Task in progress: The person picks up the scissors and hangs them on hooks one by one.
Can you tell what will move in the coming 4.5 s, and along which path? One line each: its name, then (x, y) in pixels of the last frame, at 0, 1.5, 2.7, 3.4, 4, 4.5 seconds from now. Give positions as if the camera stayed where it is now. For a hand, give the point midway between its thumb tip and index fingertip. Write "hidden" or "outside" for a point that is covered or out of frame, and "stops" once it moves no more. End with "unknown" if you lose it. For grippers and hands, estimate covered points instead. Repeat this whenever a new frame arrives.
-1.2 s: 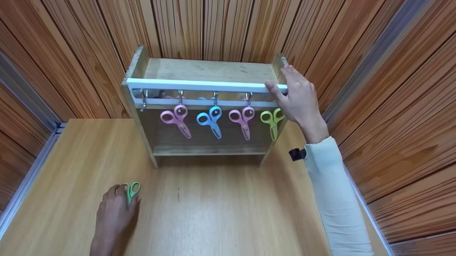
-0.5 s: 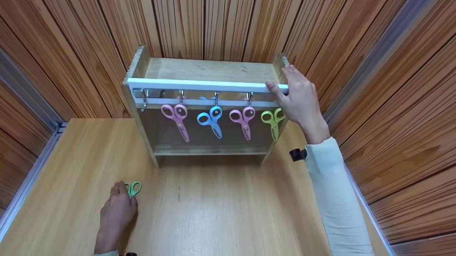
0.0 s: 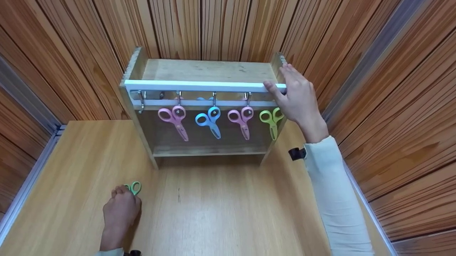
green scissors: (132, 191) (137, 185) (137, 148) (140, 128) (143, 126) (143, 126)
left hand: (129, 193) (141, 188) (145, 143) (149, 123) (151, 125) (150, 128)

